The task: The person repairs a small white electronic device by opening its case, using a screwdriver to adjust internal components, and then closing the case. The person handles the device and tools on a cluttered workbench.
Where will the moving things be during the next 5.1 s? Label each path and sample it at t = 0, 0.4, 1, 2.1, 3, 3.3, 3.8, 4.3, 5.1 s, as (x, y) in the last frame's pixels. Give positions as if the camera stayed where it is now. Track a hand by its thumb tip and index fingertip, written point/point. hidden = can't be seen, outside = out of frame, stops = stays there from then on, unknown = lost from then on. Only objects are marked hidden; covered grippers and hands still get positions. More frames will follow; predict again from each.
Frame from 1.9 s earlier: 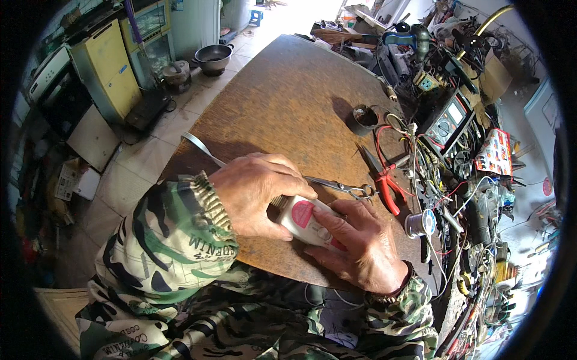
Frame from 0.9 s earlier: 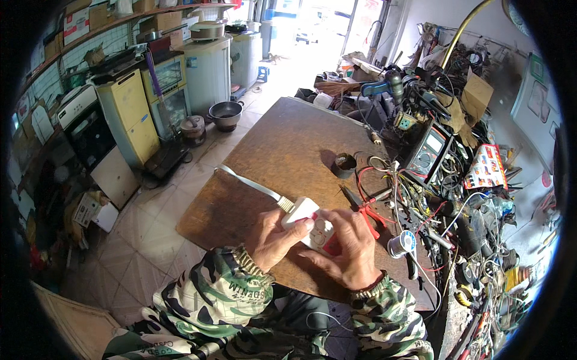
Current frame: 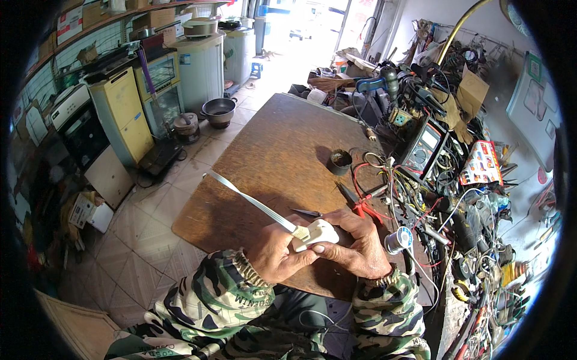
white controller body with circuit board and cords: (317, 231) (320, 234) (317, 235) (323, 231) (300, 222) (302, 226) (303, 229) (312, 242) (312, 242)
white cover with pink label: (316, 242) (318, 247) (317, 248) (326, 247) (303, 214) (306, 221) (328, 195) (322, 197) (314, 213)
left hand: (316, 253)/(314, 230) (300, 240)/(304, 226) (295, 234)/(299, 224) (313, 244)/(312, 227) (275, 199)/(279, 201) (285, 206)/(282, 208) (273, 203)/(273, 210) (326, 202)/(323, 189) (286, 187)/(291, 178)
right hand: (313, 252)/(315, 224) (314, 250)/(316, 229) (312, 251)/(315, 228) (322, 239)/(316, 220) (310, 241)/(317, 200) (313, 242)/(317, 207) (329, 218)/(338, 192) (323, 219)/(328, 193) (316, 243)/(328, 198)

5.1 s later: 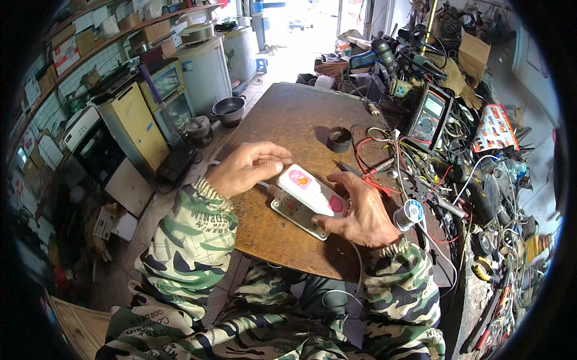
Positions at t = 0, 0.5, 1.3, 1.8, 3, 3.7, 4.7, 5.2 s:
white controller body with circuit board and cords: (298, 215) (301, 216) (305, 219) (307, 219) (300, 219) (301, 229) stops
white cover with pink label: (313, 192) (307, 211) (314, 215) (313, 215) (304, 215) (298, 220) stops
left hand: (281, 169)/(289, 160) (278, 219)/(290, 178) (288, 219)/(293, 177) (293, 226)/(303, 183) (278, 226)/(296, 186) (290, 244)/(316, 209) (285, 242)/(313, 212) (283, 241)/(311, 213)
right hand: (318, 223)/(327, 176) (315, 239)/(318, 188) (315, 248)/(318, 201) (310, 243)/(313, 199) (315, 246)/(324, 208) (331, 251)/(340, 238) (332, 242)/(339, 239) (331, 242)/(336, 237)

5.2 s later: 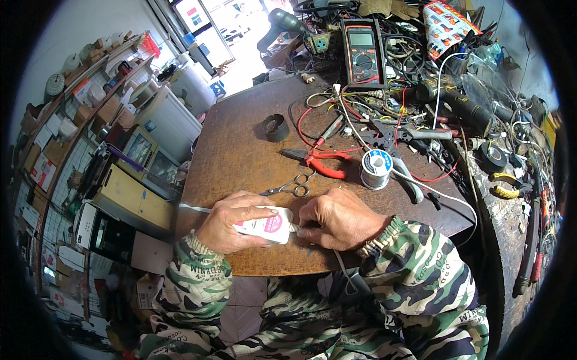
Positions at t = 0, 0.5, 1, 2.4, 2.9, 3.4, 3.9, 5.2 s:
white controller body with circuit board and cords: (265, 230) (266, 230) (266, 231) (275, 223) (250, 188) (250, 191) (238, 167) (245, 171)
white cover with pink label: (263, 223) (264, 223) (265, 224) (274, 218) (253, 193) (251, 190) (238, 165) (245, 169)
left hand: (265, 249)/(273, 214) (267, 245)/(275, 213) (266, 250)/(277, 217) (262, 231)/(253, 196) (244, 194)/(247, 195) (245, 193)/(259, 189) (239, 178)/(248, 158) (246, 187)/(249, 161)
right hand: (306, 233)/(310, 225) (304, 234)/(307, 224) (302, 235)/(307, 226) (294, 231)/(288, 204) (266, 188)/(263, 172) (261, 170)/(257, 163) (258, 151)/(263, 116) (241, 181)/(250, 143)

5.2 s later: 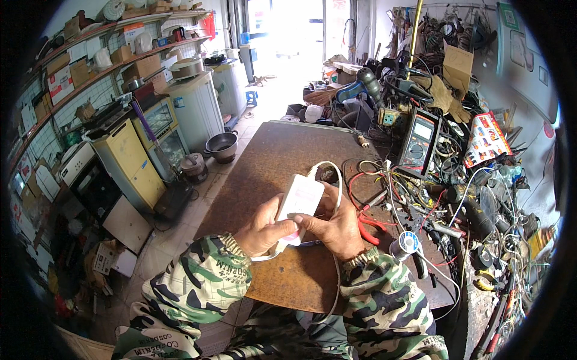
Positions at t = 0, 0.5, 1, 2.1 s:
right hand: (296, 217)/(310, 184) (292, 221)/(317, 183) (310, 203)/(309, 188) (310, 201)/(309, 191)

